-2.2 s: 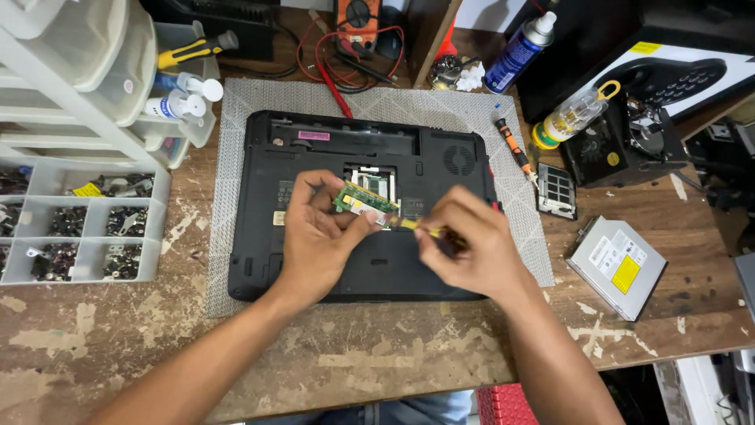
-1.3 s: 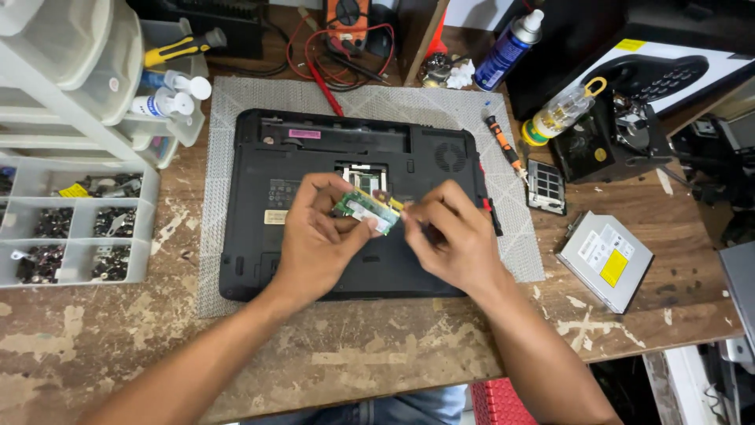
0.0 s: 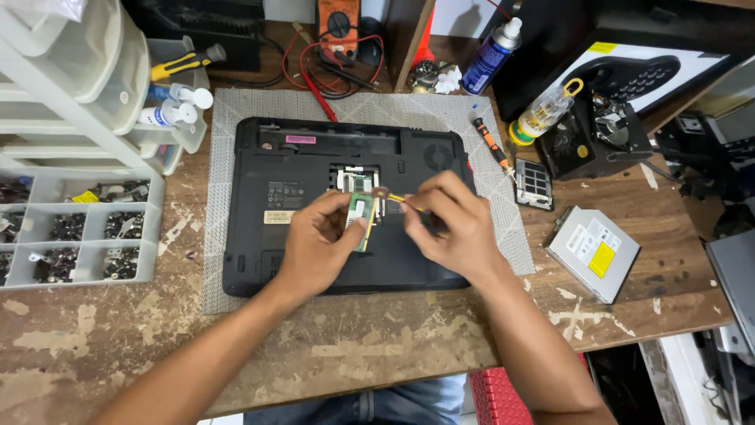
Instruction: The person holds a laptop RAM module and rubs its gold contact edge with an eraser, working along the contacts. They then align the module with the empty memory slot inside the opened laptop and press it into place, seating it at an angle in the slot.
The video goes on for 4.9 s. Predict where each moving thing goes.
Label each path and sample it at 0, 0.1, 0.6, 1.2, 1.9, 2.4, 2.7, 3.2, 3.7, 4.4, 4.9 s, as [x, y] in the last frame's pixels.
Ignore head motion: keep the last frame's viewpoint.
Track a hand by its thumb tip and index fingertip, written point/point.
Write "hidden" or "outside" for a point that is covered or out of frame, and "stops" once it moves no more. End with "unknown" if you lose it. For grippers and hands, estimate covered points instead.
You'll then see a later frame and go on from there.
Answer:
green RAM module with white label: [360, 221] [357, 219] [361, 223] [369, 225] [371, 221] [368, 207] [361, 202] [362, 203] [355, 205] stops
yellow and red toothbrush: [423, 210] [425, 211] [419, 218] [417, 213] [434, 196] [425, 204] [410, 204] [418, 208] [413, 222] [424, 205] [414, 217]
left hand: [365, 219]/[368, 202] [364, 220]/[374, 203] [370, 225]/[383, 205] [373, 226]/[382, 203] [376, 226]/[368, 192] [362, 214]/[356, 185] [353, 207]/[343, 185] [354, 212]/[335, 198] [357, 213]/[353, 185] [356, 214]/[356, 190] [360, 215]/[361, 192]
right hand: [404, 203]/[410, 210] [407, 205]/[414, 211] [401, 211]/[408, 219] [398, 213]/[402, 220] [420, 185]/[417, 184] [408, 195]/[410, 199] [396, 197]/[402, 202] [402, 197]/[409, 205] [391, 218]/[402, 224] [409, 195]/[417, 206] [396, 211]/[406, 218]

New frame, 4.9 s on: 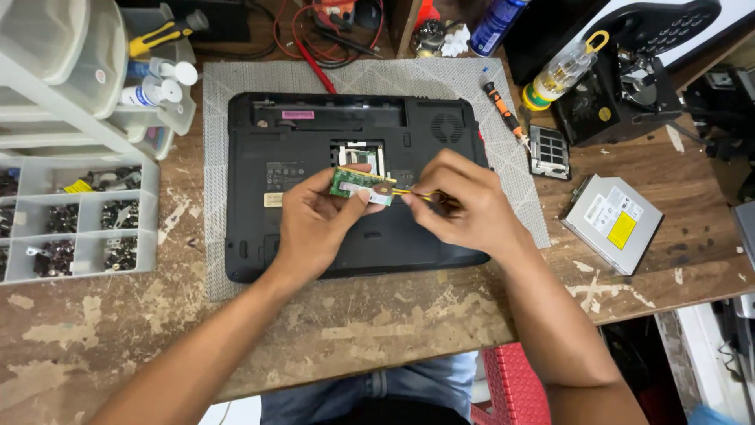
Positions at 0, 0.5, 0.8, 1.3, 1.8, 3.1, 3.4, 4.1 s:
green RAM module with white label: [362, 188] [383, 208] [379, 200] [386, 207] [374, 202] [386, 202] [429, 194] [563, 155]
yellow and red toothbrush: [423, 196] [421, 200] [423, 199] [436, 186] [429, 203] [481, 157] [527, 202] [538, 203]
left hand: [365, 196]/[366, 171] [391, 217]/[394, 187] [387, 211]/[390, 186] [391, 215]/[396, 194] [387, 211]/[391, 194] [381, 206]/[386, 180] [417, 197]/[419, 179] [532, 163]/[540, 138]
right hand: [404, 191]/[415, 197] [403, 194]/[411, 201] [405, 194]/[415, 202] [419, 175]/[427, 188] [397, 193]/[410, 202] [473, 145]/[474, 151] [520, 161]/[520, 153] [558, 177]/[557, 140]

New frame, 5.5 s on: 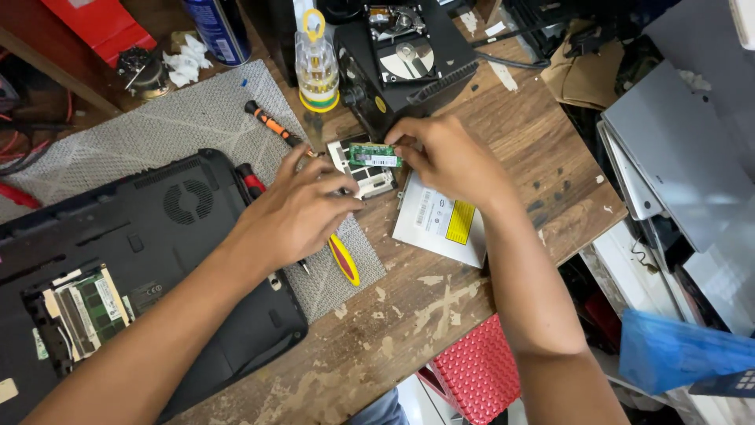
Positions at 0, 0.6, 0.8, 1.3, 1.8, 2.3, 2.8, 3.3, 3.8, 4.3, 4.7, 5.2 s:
green RAM module with white label: [374, 156] [376, 166] [366, 169] [364, 165] stops
left hand: [342, 218]/[354, 214] [332, 219]/[364, 224] [328, 206]/[356, 204] [338, 200]/[336, 182] [299, 187]/[316, 166] [206, 176]/[220, 163] [60, 318]/[62, 296] [84, 293]/[66, 284] [93, 274]/[79, 259] [85, 279]/[66, 268] [85, 279]/[69, 261] [79, 280]/[66, 264]
right hand: [394, 152]/[387, 147] [400, 167]/[392, 162] [392, 172]/[381, 162] [387, 167]/[380, 153] [347, 205]/[341, 198] [324, 231]/[316, 197] [304, 235]/[297, 215] [164, 314]/[147, 290] [119, 354]/[109, 336] [117, 370]/[107, 345] [108, 374]/[105, 344] [104, 376]/[106, 345]

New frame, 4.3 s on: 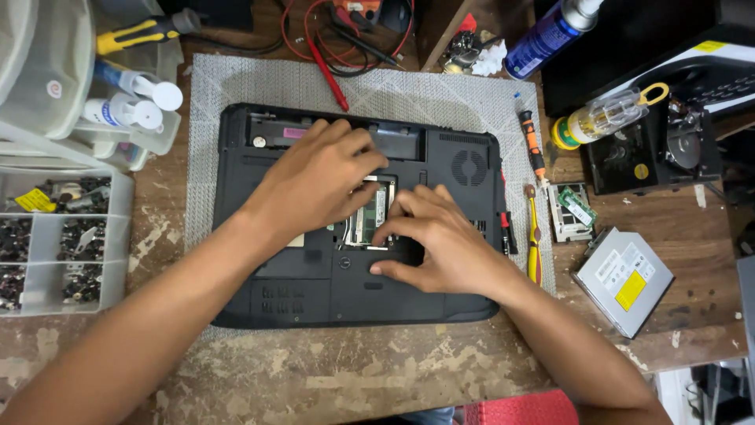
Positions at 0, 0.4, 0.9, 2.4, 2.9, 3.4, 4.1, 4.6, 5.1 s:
right hand: [376, 270]/[379, 248] [370, 271]/[380, 247] [366, 270]/[380, 248] [371, 258]/[380, 230] [385, 243]/[376, 244] stops

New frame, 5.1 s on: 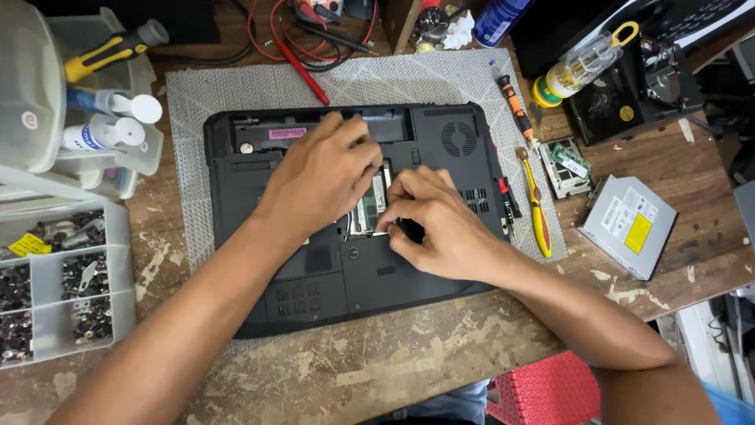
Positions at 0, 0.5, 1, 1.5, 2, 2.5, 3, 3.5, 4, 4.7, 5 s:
green RAM module with dark chips: [373, 204] [373, 204] [377, 200] [374, 200] [375, 201] [376, 201] [375, 200] [377, 201] [376, 200] [389, 193] [406, 186]
left hand: [370, 166]/[366, 168] [370, 185]/[376, 169] [350, 168]/[361, 170] [348, 162]/[362, 167] [351, 161]/[362, 167] [352, 159]/[361, 167] [353, 160]/[362, 167] [354, 159]/[365, 167] [356, 159]/[364, 167] [368, 185]/[392, 159] [400, 243]/[407, 146]
right hand: [391, 232]/[385, 232] [406, 209]/[399, 189] [390, 224]/[385, 173] [391, 227]/[388, 173] [391, 224]/[397, 177] [393, 225]/[404, 179] [392, 224]/[407, 180] [391, 228]/[408, 178] [391, 230]/[412, 181] [405, 222]/[437, 167] [418, 224]/[466, 171]

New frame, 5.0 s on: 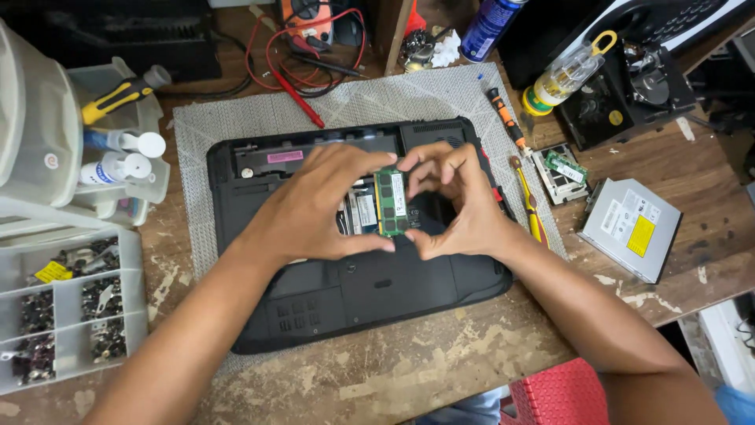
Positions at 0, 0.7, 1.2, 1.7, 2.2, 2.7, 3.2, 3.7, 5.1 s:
green RAM module with dark chips: [392, 202] [392, 208] [405, 204] [410, 199] [408, 216] [399, 220] [397, 219] [399, 224] [410, 234]
small black eraser stick: [508, 209] [508, 209] [508, 209] [508, 209] [508, 209] [516, 178] [462, 206] [465, 229] [462, 234]
left hand: [390, 256]/[390, 164] [389, 242]/[384, 170] [398, 242]/[381, 146] [401, 213]/[385, 187] [403, 219]/[406, 203] [399, 216]/[403, 212] [394, 214]/[396, 195] [399, 218]/[402, 197] [408, 230]/[418, 211]
right hand: [405, 238]/[447, 184] [398, 244]/[419, 179] [402, 237]/[428, 181] [420, 242]/[437, 180] [524, 214]/[510, 184] [520, 198]/[511, 155] [443, 214]/[441, 204] [444, 234]/[448, 224] [445, 236]/[449, 236]

